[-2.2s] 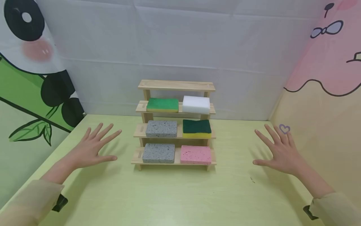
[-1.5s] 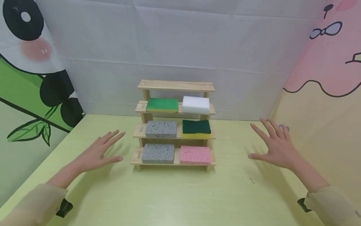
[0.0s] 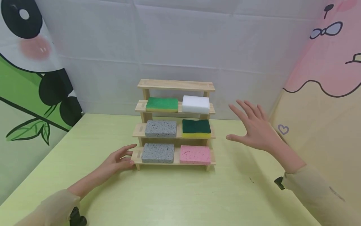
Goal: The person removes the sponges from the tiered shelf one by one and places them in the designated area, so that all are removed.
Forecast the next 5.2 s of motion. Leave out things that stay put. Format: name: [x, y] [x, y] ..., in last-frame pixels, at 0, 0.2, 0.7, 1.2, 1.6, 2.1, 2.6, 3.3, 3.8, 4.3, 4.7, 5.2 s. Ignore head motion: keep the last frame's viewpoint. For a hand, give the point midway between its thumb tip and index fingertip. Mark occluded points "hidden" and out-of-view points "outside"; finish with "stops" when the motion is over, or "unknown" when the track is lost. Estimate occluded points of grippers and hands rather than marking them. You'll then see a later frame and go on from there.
light green and yellow sponge: [162, 104] [162, 104] [162, 104] [162, 104] [162, 104] [162, 104] [162, 104] [160, 104] [162, 107] [168, 106] [180, 106] [197, 109]
right hand: [223, 121] [220, 119] [204, 114] [185, 106] [170, 104] [161, 103] [158, 104] [158, 105] [160, 106] [165, 106] [178, 106] [195, 110]

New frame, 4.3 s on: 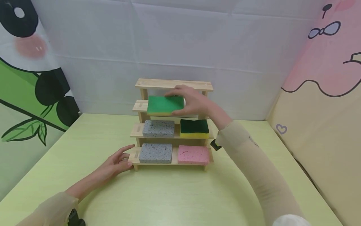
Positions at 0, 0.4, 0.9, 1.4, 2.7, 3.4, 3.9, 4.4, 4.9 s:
light green and yellow sponge: [165, 105] [178, 106] [195, 109] [212, 109] [233, 109] [226, 120] [225, 125] [223, 131] [223, 132]
right hand: [163, 106] [176, 106] [193, 110] [210, 111] [232, 111] [225, 121] [223, 125] [221, 131] [220, 132]

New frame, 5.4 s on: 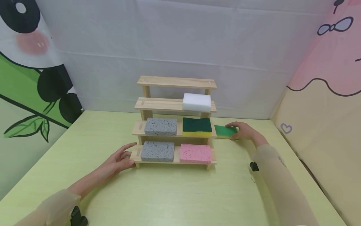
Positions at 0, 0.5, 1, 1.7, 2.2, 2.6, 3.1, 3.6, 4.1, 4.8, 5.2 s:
right hand: [223, 132] [223, 131] [223, 131] [223, 125] [224, 116] [226, 108] [220, 103] [213, 102] [209, 101] [203, 102] [201, 103]

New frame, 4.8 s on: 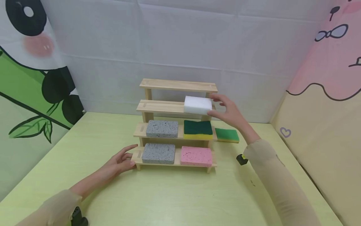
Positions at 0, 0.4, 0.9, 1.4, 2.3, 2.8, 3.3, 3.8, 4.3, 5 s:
white sponge: [198, 105] [198, 105] [198, 105] [197, 105] [203, 104] [214, 104] [228, 103] [238, 107] [243, 113] [250, 119]
right hand: [204, 104] [202, 105] [201, 106] [201, 107] [206, 105] [218, 105] [231, 104] [241, 108] [246, 115] [251, 120]

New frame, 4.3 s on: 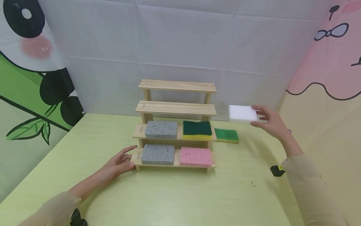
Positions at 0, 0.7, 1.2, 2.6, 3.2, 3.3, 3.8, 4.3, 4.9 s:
white sponge: [243, 114] [249, 120] [252, 125] [253, 137] stops
right hand: [246, 115] [252, 120] [254, 125] [254, 137] [252, 135] [252, 135] [253, 135] [255, 131] [247, 123]

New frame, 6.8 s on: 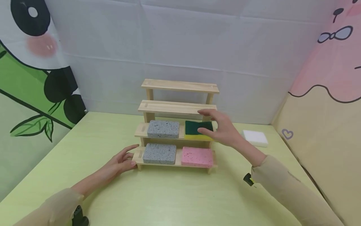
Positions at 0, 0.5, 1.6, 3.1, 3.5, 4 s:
gray speckled sponge: [164, 129] [164, 129] [164, 129] [161, 127] [165, 126] [179, 130]
right hand: [194, 121] [179, 124] [163, 127] [160, 128] [164, 127] [178, 132]

